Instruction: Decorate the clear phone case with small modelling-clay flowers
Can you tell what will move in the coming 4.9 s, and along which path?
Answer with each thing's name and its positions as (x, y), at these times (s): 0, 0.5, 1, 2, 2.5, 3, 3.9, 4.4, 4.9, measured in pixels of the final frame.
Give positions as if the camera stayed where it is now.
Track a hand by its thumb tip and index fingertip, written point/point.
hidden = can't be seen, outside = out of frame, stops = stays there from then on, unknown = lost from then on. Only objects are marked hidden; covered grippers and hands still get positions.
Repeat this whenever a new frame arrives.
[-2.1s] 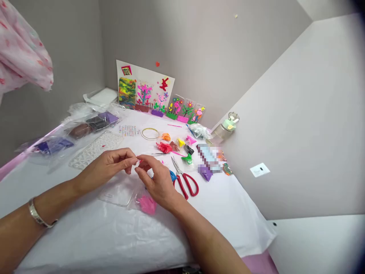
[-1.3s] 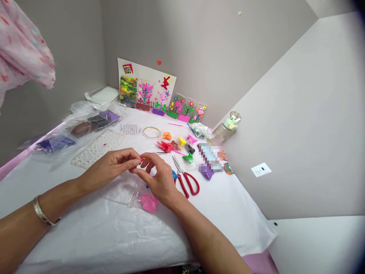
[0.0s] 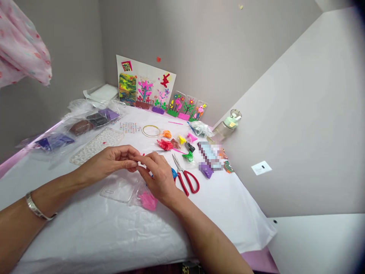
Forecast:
small blue clay petal: hidden (138, 163) (139, 161) (138, 162) (132, 164) (130, 166) (131, 166) (131, 167) hidden
left hand: (138, 163)/(140, 161) (138, 165)/(140, 163) (140, 160)/(135, 168) (139, 161)/(135, 165) (128, 146)/(129, 147) (131, 148)/(131, 149) (130, 149)/(131, 150) (132, 150)/(132, 152) (136, 155)/(135, 157)
right hand: (137, 165)/(130, 158) (137, 164)/(134, 164) (137, 163)/(136, 163) (136, 164)/(136, 164) (134, 166)/(133, 166) (134, 168)/(132, 166) (134, 168)/(132, 166) (147, 160)/(144, 161) (153, 182)/(147, 183)

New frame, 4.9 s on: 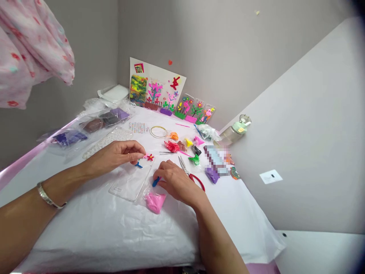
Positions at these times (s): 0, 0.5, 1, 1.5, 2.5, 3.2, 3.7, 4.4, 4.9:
short roll of blue clay: (156, 181) (154, 162) (151, 166) (148, 173) (166, 173) (163, 169) (162, 170) (164, 169) (166, 171)
small blue clay petal: hidden hidden hidden (142, 151) hidden hidden (141, 154) (150, 159) (147, 163)
left hand: (145, 155)/(143, 157) (152, 162)/(150, 163) (148, 166)/(147, 168) (145, 151)/(149, 152) (149, 154)/(144, 163) (149, 157)/(147, 158) (145, 147)/(133, 165) (150, 158)/(151, 162) (150, 165)/(146, 168)
right hand: (159, 182)/(153, 183) (153, 165)/(149, 163) (147, 168)/(145, 168) (147, 169)/(142, 171) (155, 154)/(159, 168) (141, 164)/(147, 160) (143, 165)/(146, 160) (147, 162)/(148, 162) (146, 166)/(142, 164)

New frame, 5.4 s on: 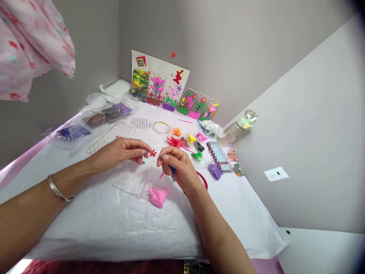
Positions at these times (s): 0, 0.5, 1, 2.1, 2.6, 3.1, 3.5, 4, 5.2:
small blue clay petal: (148, 154) hidden hidden (140, 161) (139, 160) (139, 160) (139, 160) hidden hidden
small blue clay petal: (160, 158) hidden hidden hidden hidden hidden hidden (152, 162) (144, 160)
left hand: (148, 153)/(151, 153) (148, 149)/(146, 151) (143, 152)/(141, 153) (139, 162)/(139, 161) (138, 162)/(136, 162) (138, 162)/(135, 162) (138, 163)/(134, 163) (144, 165)/(144, 160) (145, 163)/(142, 162)
right hand: (160, 155)/(160, 157) (158, 153)/(157, 152) (157, 154)/(158, 153) (153, 158)/(155, 156) (153, 157)/(155, 157) (151, 156)/(155, 158) (153, 159)/(154, 157) (148, 163)/(152, 157) (150, 159)/(149, 157)

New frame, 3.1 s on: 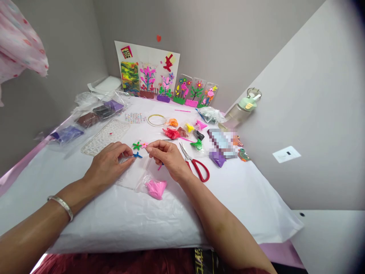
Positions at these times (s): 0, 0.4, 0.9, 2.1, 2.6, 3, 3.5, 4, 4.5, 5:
small blue clay petal: hidden hidden (143, 154) (137, 153) (138, 155) (136, 153) (133, 159) (133, 155) (137, 157) (138, 158)
left hand: (133, 157)/(131, 157) (134, 158)/(131, 158) (138, 159)/(139, 154) (137, 156)/(136, 156) (136, 155)/(135, 160) (136, 154)/(136, 155) (135, 153)/(131, 165) (136, 157)/(136, 162) (122, 147)/(123, 154) (121, 148)/(123, 155)
right hand: (140, 148)/(148, 150) (142, 151)/(146, 149) (138, 156)/(145, 150) (143, 152)/(141, 151) (142, 153)/(141, 153) (137, 157)/(141, 154) (127, 161)/(132, 159) (131, 158)/(132, 160) (142, 159)/(140, 159) (143, 160)/(141, 160)

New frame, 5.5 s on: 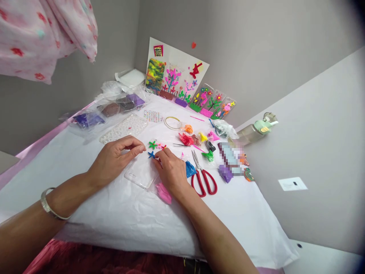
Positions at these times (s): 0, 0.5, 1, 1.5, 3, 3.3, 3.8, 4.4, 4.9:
left hand: (145, 146)/(143, 153) (146, 146)/(143, 153) (145, 147)/(143, 153) (159, 145)/(153, 153) (139, 124)/(136, 129) (156, 133)/(149, 138) (156, 141)/(154, 145) (153, 144)/(155, 148) (151, 151)/(153, 156)
right hand: (155, 160)/(154, 159) (154, 159)/(153, 160) (162, 152)/(159, 147) (183, 141)/(177, 140) (182, 145)/(183, 160) (174, 149)/(176, 163) (162, 156)/(161, 162) (159, 160)/(155, 160) (160, 159)/(156, 160)

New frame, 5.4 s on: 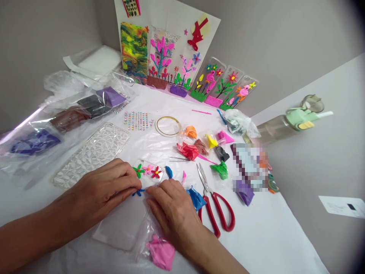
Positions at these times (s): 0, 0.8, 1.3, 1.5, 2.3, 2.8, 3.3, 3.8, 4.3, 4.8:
blue clay flower: (138, 192) (138, 190) (140, 203) (146, 198) (143, 207) (143, 205) (144, 207) (144, 211) (143, 207) (143, 208)
left hand: (134, 188)/(142, 193) (133, 186)/(134, 191) (136, 197)/(140, 193) (141, 202)/(139, 182) (147, 211)/(146, 187) (145, 209)/(144, 184) (148, 213)/(146, 187) (147, 215)/(147, 190) (147, 213)/(145, 198) (147, 216)/(144, 202)
right hand: (148, 197)/(143, 196) (151, 192)/(146, 193) (132, 215)/(144, 203) (135, 217)/(149, 200) (144, 210)/(142, 207) (141, 214)/(147, 199) (136, 219)/(143, 207) (135, 224)/(143, 206) (129, 231)/(149, 204) (127, 229)/(148, 207)

